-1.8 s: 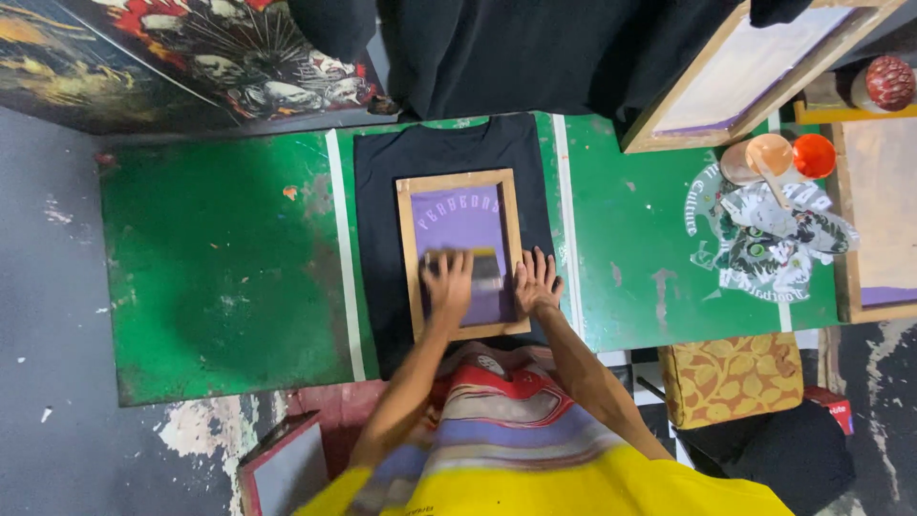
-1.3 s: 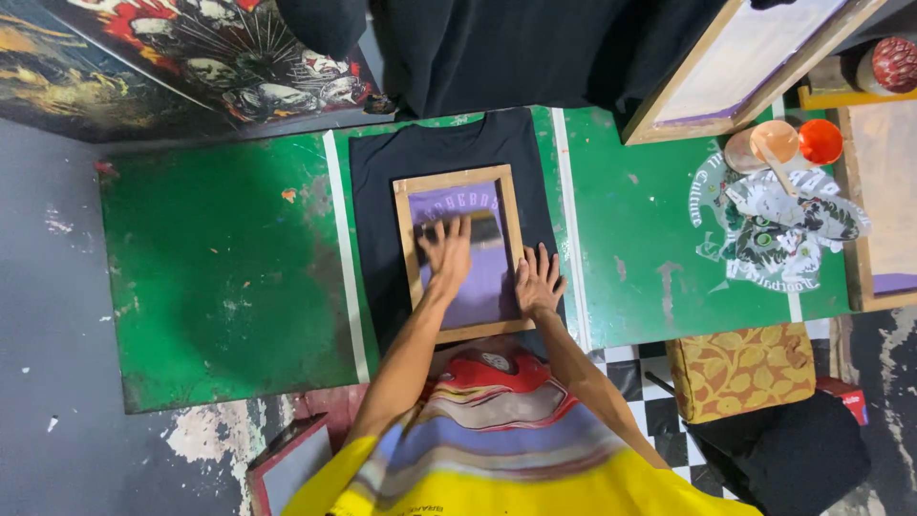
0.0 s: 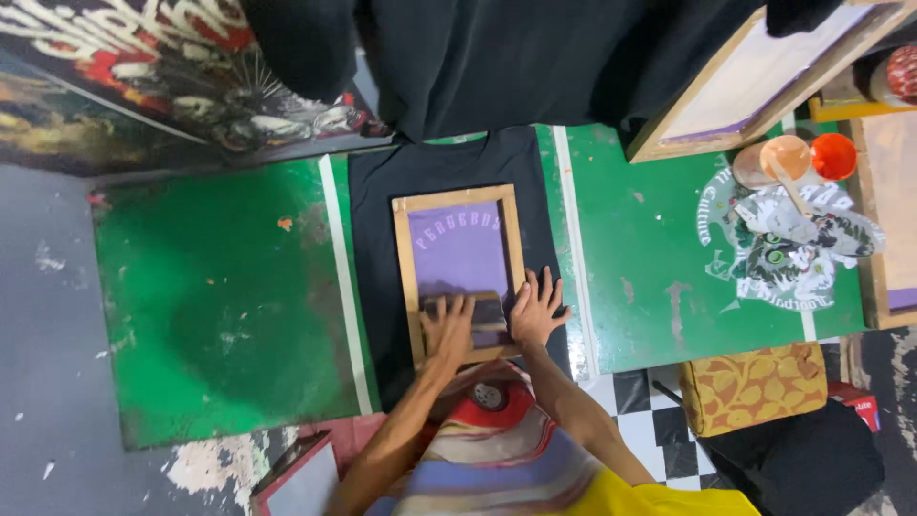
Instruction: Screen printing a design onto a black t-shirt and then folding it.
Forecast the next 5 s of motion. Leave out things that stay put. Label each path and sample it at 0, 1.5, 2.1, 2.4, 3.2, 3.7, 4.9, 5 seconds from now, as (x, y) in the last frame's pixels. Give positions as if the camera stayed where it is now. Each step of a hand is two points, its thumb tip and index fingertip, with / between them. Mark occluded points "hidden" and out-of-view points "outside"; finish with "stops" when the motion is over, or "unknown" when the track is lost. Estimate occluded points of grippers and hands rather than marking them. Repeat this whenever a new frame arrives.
squeegee with yellow blade: (464, 311) (464, 227) (454, 236) stops
left hand: (461, 322)/(471, 293) (460, 246)/(470, 214) (458, 304)/(458, 260) (454, 362)/(445, 338) (429, 380)/(434, 357) (430, 383)/(434, 361) (411, 274)/(394, 265) (413, 270)/(393, 259)
right hand: (526, 288)/(528, 271) (528, 287)/(530, 271) (524, 283)/(524, 268) (492, 335)/(509, 297) (514, 374)/(513, 357) (515, 374)/(514, 354) (496, 276)/(521, 258) (497, 276)/(518, 255)

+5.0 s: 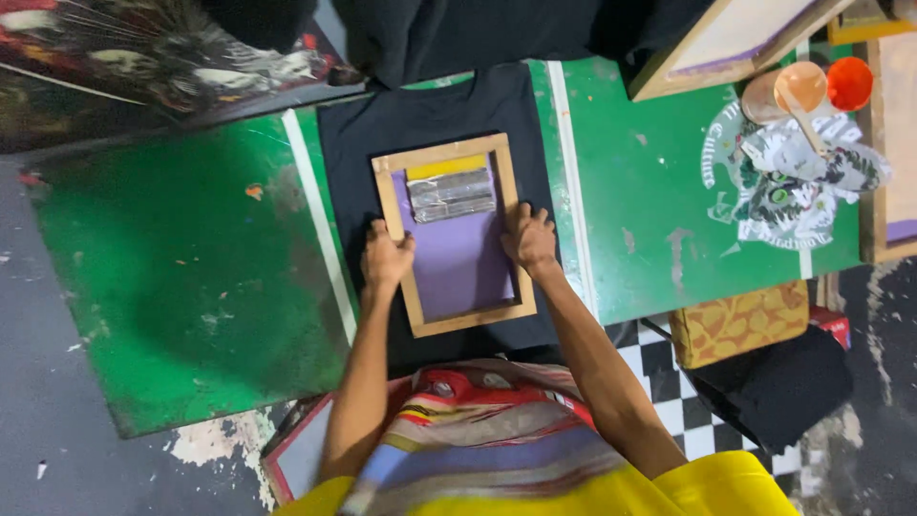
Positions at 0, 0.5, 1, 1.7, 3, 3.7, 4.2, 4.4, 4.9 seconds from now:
small wooden screen frame with purple mesh: (453, 235) (466, 256) (525, 268) (538, 258) (522, 184) stops
black t-shirt with white arched lettering: (441, 222) (441, 222) (441, 222) (441, 222) (384, 304) (603, 348) (703, 404) (715, 423) (731, 426)
left hand: (409, 239)/(387, 228) (418, 273)/(402, 268) (488, 277)/(470, 267) (497, 264)/(476, 258) (327, 332)/(297, 334) (688, 431)/(686, 403) (814, 391)/(800, 391) (907, 432)/(886, 426) (773, 434)/(776, 420)
right hand: (501, 238)/(522, 214) (525, 248)/(537, 225) (589, 273)/(607, 263) (596, 273)/(625, 258) (460, 346)/(468, 335) (714, 488)/(738, 490) outside outside (736, 481)/(730, 482)

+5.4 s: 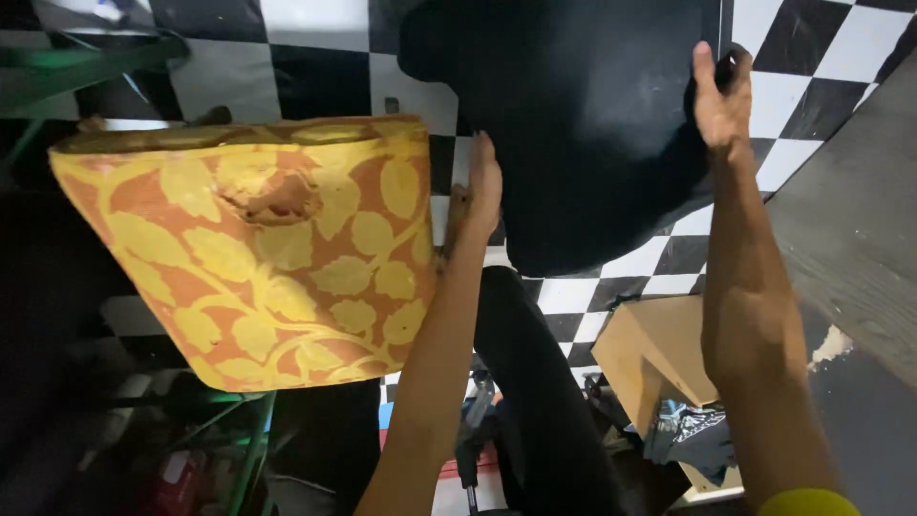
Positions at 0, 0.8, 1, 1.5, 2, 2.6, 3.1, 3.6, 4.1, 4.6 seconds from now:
pile of black t-shirts: (587, 122) (622, 136) (621, 203) (365, 373) (285, 423) (258, 435) (228, 466) (244, 439) (236, 488) outside
black plastic crate with lid: (602, 122) (488, 240) (449, 280) (323, 411) (175, 495) (141, 496) stops
left hand: (479, 144)/(476, 133) (499, 198)/(454, 183) (500, 328)/(442, 283) outside/(314, 492) outside outside outside outside outside outside
right hand: (704, 46)/(719, 44) (755, 111)/(833, 100) (806, 210)/(853, 205) (380, 430)/(422, 378) outside outside/(136, 480) (101, 499)/(148, 446) outside outside outside

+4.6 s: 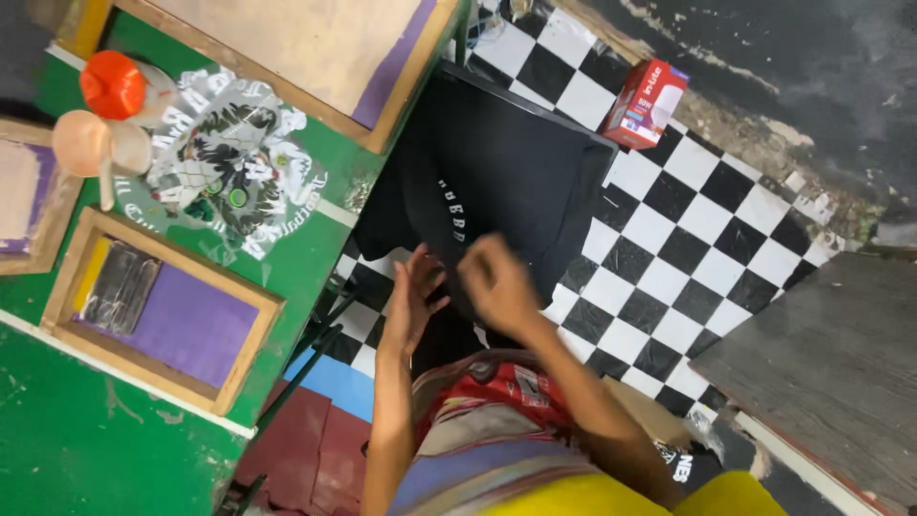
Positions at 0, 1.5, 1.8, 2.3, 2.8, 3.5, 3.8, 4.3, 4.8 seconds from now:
pile of black t-shirts: (487, 201) (404, 260) (387, 331) (336, 445) outside outside outside outside outside
left hand: (399, 260)/(419, 242) (362, 237)/(403, 252) (362, 278)/(399, 286) (335, 364)/(370, 359) outside/(290, 512) outside outside outside outside
right hand: (471, 260)/(467, 258) (369, 369)/(396, 363) (360, 476)/(377, 442) outside/(343, 484) outside outside outside outside outside

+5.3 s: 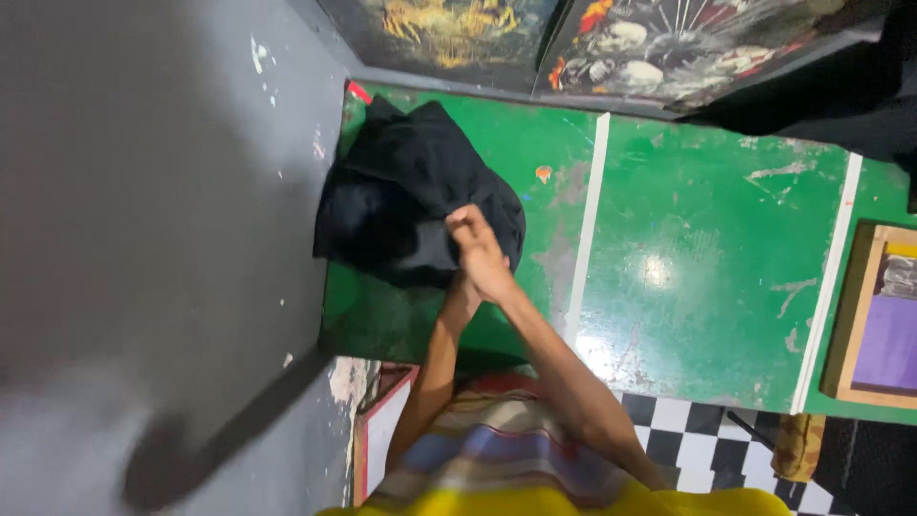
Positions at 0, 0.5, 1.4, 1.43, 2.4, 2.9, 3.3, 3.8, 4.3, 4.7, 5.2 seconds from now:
black t-shirt: (466, 215) (511, 269) (617, 305) (622, 297) (601, 295) (615, 296) (636, 305) (644, 302) (672, 300) (670, 308) (674, 314)
left hand: (486, 293)/(482, 273) (502, 288)/(502, 274) (580, 249)/(588, 245) (580, 247)/(589, 243) (588, 308)/(569, 276) (587, 295)/(586, 282) (594, 276)/(602, 271) (628, 256)/(626, 237) (651, 300)/(637, 274) (645, 292)/(643, 300) (655, 258)/(665, 246)
right hand: (455, 224)/(453, 221) (618, 354)/(621, 335) (720, 326)/(717, 312) (730, 331)/(724, 318) (607, 297)/(611, 269) (606, 305)/(609, 287) (628, 291)/(631, 293) (652, 298)/(662, 317) (696, 332)/(686, 259) (664, 313)/(677, 313) (664, 333)/(657, 332)

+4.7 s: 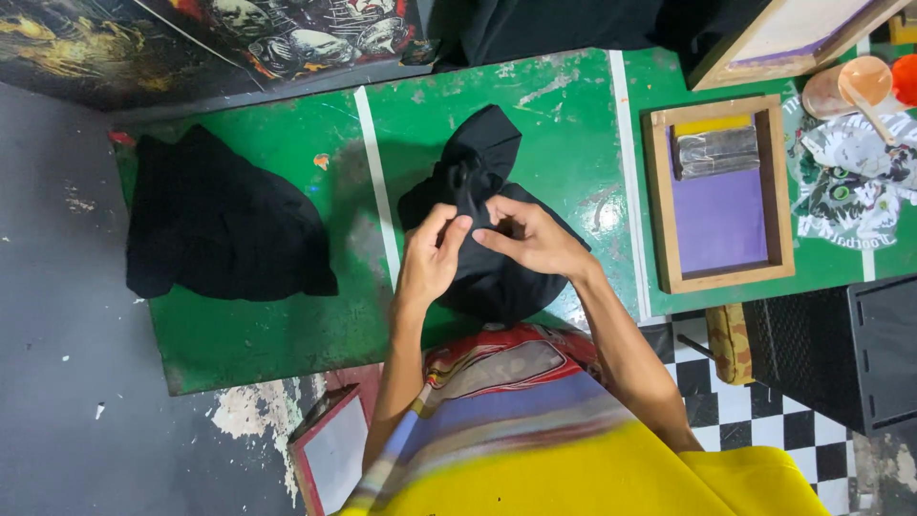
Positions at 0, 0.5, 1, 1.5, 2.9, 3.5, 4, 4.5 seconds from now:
black t-shirt: (487, 229) (482, 235) (472, 242) (475, 253) (516, 238) (509, 267) (483, 242) (499, 241)
left hand: (462, 219)/(463, 228) (423, 179)/(435, 164) (362, 164)/(375, 159) (410, 169)/(424, 204) (477, 254)/(467, 270) (474, 286)/(487, 285) (440, 248)/(432, 251) (477, 285)/(471, 256)
right hand: (478, 236)/(490, 233) (494, 257)/(485, 257) (495, 254)/(492, 260) (486, 275)/(512, 279) (499, 187)/(522, 161) (589, 228)/(519, 252) (502, 244)/(507, 245) (479, 275)/(502, 265)

